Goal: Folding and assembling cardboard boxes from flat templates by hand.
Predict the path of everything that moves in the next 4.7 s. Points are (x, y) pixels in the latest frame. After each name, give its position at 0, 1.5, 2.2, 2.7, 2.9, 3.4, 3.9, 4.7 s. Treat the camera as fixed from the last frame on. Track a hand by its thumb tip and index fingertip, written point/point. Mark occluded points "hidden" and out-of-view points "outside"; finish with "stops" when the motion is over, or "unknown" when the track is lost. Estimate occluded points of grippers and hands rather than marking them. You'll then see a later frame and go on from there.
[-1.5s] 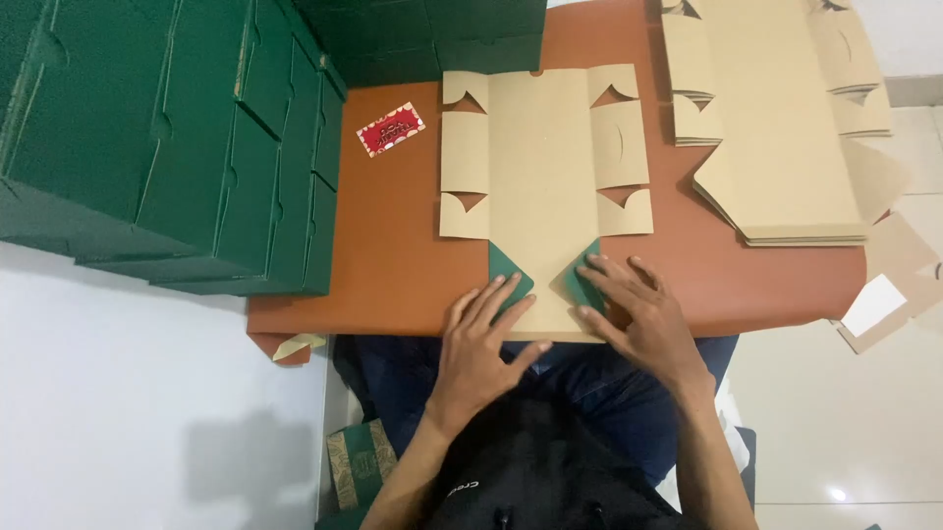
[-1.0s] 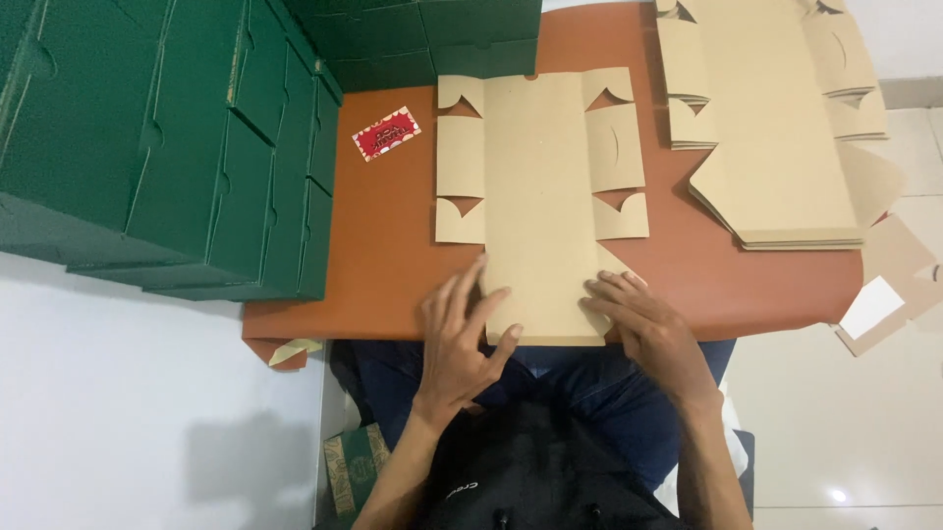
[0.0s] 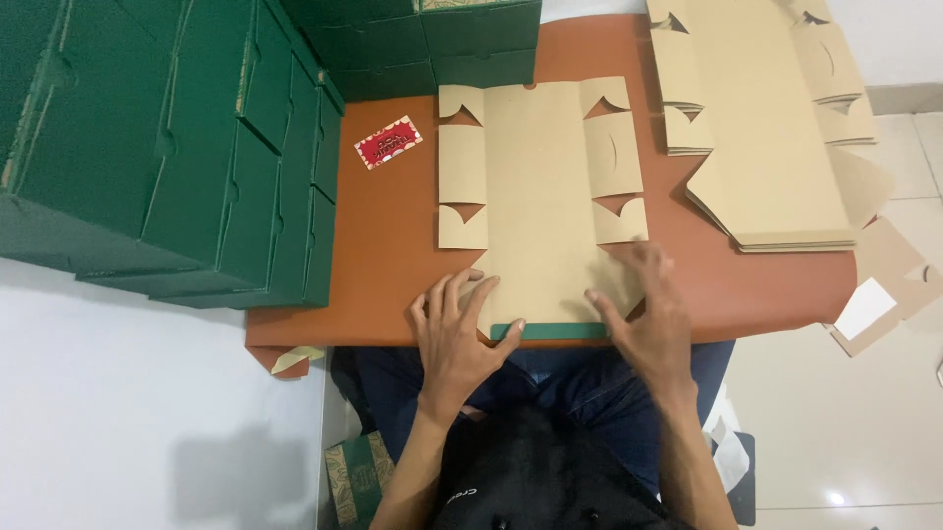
green and tan cardboard box template: (541, 211) (544, 207) (548, 211) (540, 209) (540, 212) (549, 226) (554, 252) (543, 217)
left hand: (525, 323)/(499, 283) (530, 267)/(507, 223) (493, 256)/(480, 214) (533, 355)/(517, 280) (535, 353)/(514, 271) (517, 343)/(525, 313) (495, 306)/(489, 297) (493, 227)/(463, 173)
right hand: (581, 287)/(613, 250) (577, 262)/(565, 244) (608, 258)/(617, 237) (570, 318)/(584, 251) (584, 314)/(603, 247) (606, 341)/(587, 305) (645, 295)/(661, 282) (590, 195)/(597, 179)

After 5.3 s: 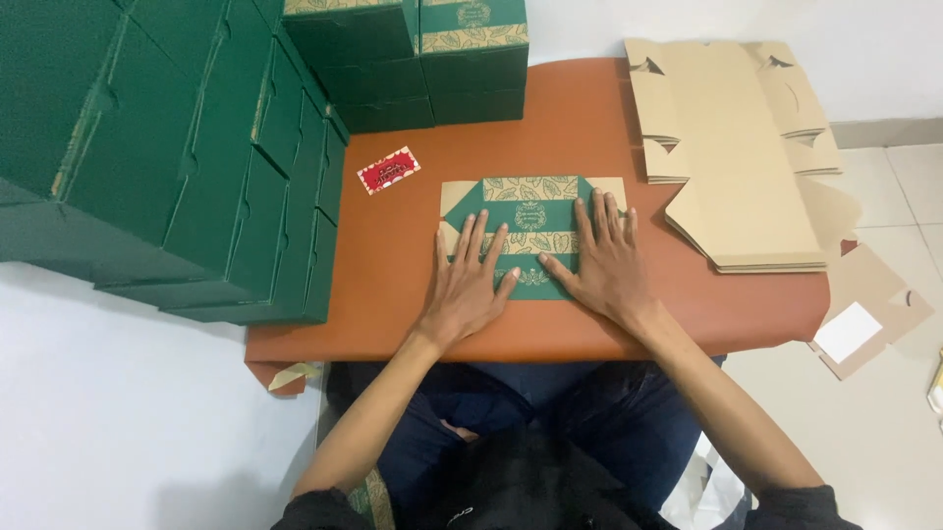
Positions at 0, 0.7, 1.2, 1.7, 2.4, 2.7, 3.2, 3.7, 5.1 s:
green and tan cardboard box template: (532, 238) (528, 240) (532, 237) (529, 238) (531, 225) (532, 227) (528, 242) (528, 248) (534, 267)
left hand: (516, 269)/(505, 228) (499, 177)/(493, 159) (513, 220)/(511, 192) (517, 250)/(504, 212) (500, 245)/(469, 162) (492, 235)/(481, 177) (447, 288)/(498, 261) (525, 287)/(517, 250) (500, 281)/(511, 238)
right hand: (541, 254)/(579, 204) (537, 260)/(564, 204) (538, 255)/(566, 205) (547, 249)/(564, 205) (569, 237)/(591, 163) (576, 235)/(586, 202) (615, 280)/(560, 259) (580, 291)/(557, 270) (569, 323)/(573, 289)

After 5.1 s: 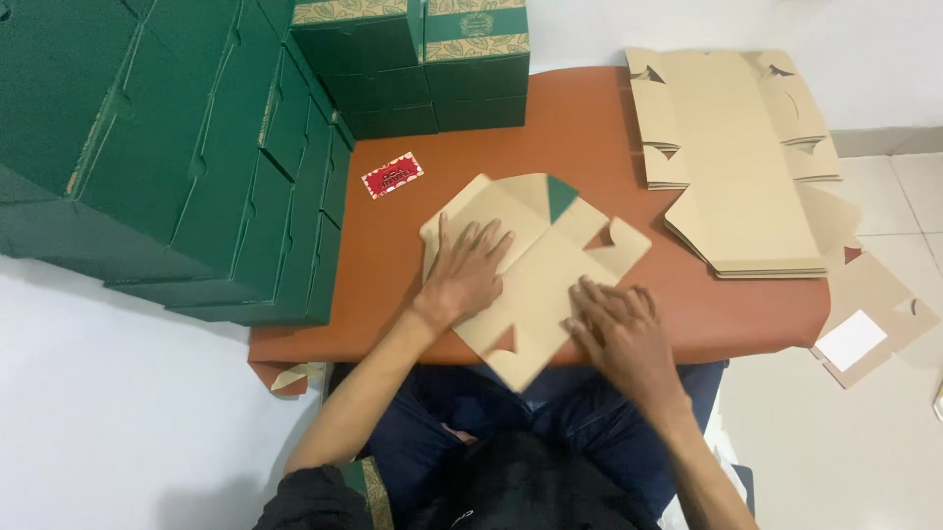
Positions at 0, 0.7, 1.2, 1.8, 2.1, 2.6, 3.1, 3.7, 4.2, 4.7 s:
green and tan cardboard box template: (533, 265) (537, 238) (519, 236) (515, 235) (513, 235) (515, 235) (513, 236) (521, 242) (522, 226) (524, 221)
left hand: (499, 279)/(510, 236) (494, 189)/(528, 159) (471, 319)/(433, 282) (467, 330)/(421, 297) (520, 336)/(504, 299) (530, 337)/(499, 292) (461, 323)/(455, 293) (519, 360)/(517, 305) (510, 256)/(499, 252) (512, 269)/(506, 227)
right hand: (568, 322)/(572, 287) (557, 329)/(566, 311) (559, 323)/(572, 297) (549, 316)/(551, 313) (545, 320)/(549, 312) (541, 332)/(548, 300) (591, 318)/(595, 296) (545, 349)/(550, 300) (549, 259)/(552, 242) (540, 275)/(548, 230)

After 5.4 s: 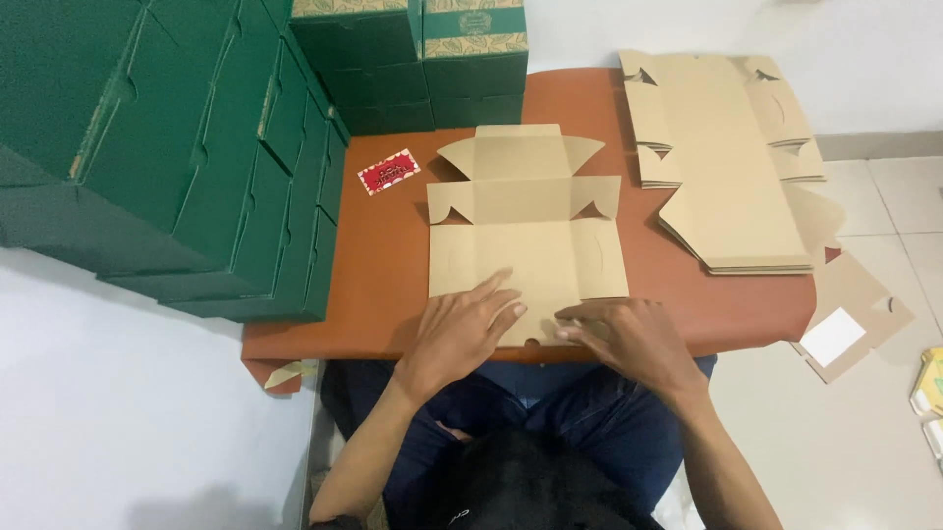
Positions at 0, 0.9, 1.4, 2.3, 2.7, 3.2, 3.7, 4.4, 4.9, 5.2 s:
green and tan cardboard box template: (526, 240) (524, 248) (520, 247) (521, 248) (522, 248) (523, 248) (509, 268) (553, 228) stops
left hand: (522, 303)/(520, 296) (516, 323)/(522, 290) (515, 323)/(521, 290) (448, 242)/(443, 221) (505, 284)/(514, 257) (507, 302)/(500, 249) (447, 289)/(454, 253) (470, 235)/(483, 197) (471, 335)/(488, 305) (489, 283)/(497, 273)
right hand: (569, 333)/(565, 322) (583, 246)/(595, 209) (563, 229)/(567, 189) (541, 272)/(530, 258) (542, 272)/(530, 258) (558, 259)/(549, 233) (602, 179)/(598, 177) (683, 252)/(699, 243) (555, 269)/(553, 259) (547, 257)/(544, 253)

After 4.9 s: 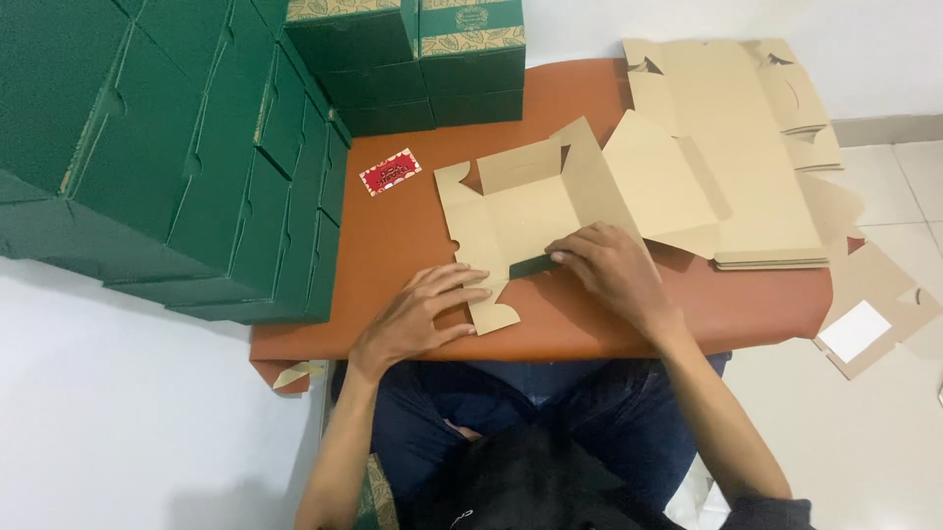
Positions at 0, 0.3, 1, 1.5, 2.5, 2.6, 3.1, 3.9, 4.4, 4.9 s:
left hand: (472, 328)/(488, 297) (489, 275)/(497, 265) (513, 254)/(515, 241) (519, 260)/(513, 253) (524, 267)/(522, 263) (523, 268)/(522, 261) (523, 267)/(521, 261) (520, 266)/(525, 251) (524, 268)/(526, 258) (519, 266)/(517, 264)
right hand: (556, 259)/(555, 249) (549, 247)/(546, 243) (546, 252)/(538, 246) (632, 258)/(595, 222) (583, 246)/(581, 238) (584, 247)/(585, 239) (572, 250)/(575, 244) (573, 250)/(579, 241) (561, 261)/(575, 253) (547, 264)/(556, 251)

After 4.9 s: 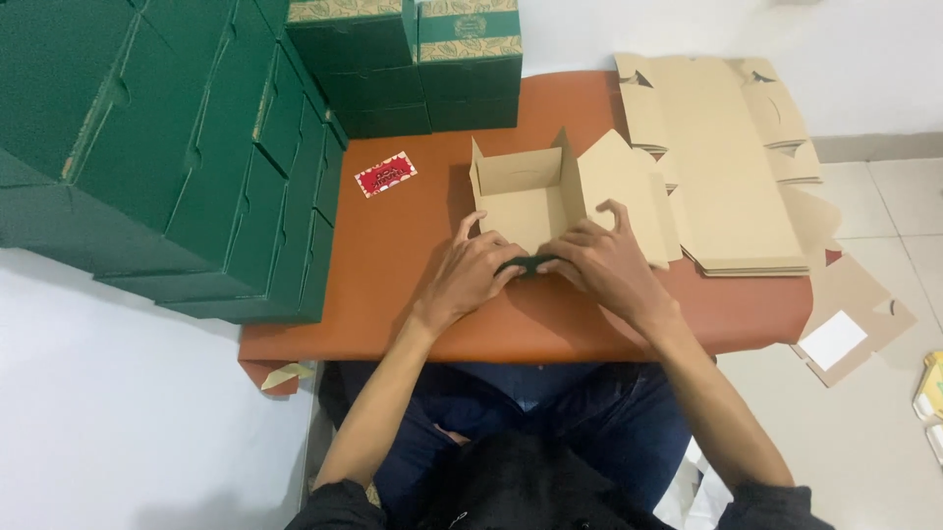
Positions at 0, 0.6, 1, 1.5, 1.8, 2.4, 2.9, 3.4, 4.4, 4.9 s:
green and tan cardboard box template: (542, 206) (529, 200) (528, 215) (528, 225) (522, 233) (530, 201) stops
left hand: (517, 269)/(515, 267) (527, 277)/(525, 256) (534, 304)/(520, 260) (451, 258)/(486, 248) (518, 285)/(525, 279) (534, 242)/(530, 235) (533, 242)/(530, 239) (535, 250)/(529, 249) (512, 240)/(518, 230) (529, 250)/(530, 241)
right hand: (545, 267)/(554, 255) (534, 269)/(528, 241) (553, 273)/(552, 272) (620, 239)/(595, 225) (596, 197)/(597, 211) (578, 250)/(591, 244) (564, 238)/(578, 236) (558, 249)/(569, 236) (556, 259)/(567, 240) (552, 259)/(563, 237)

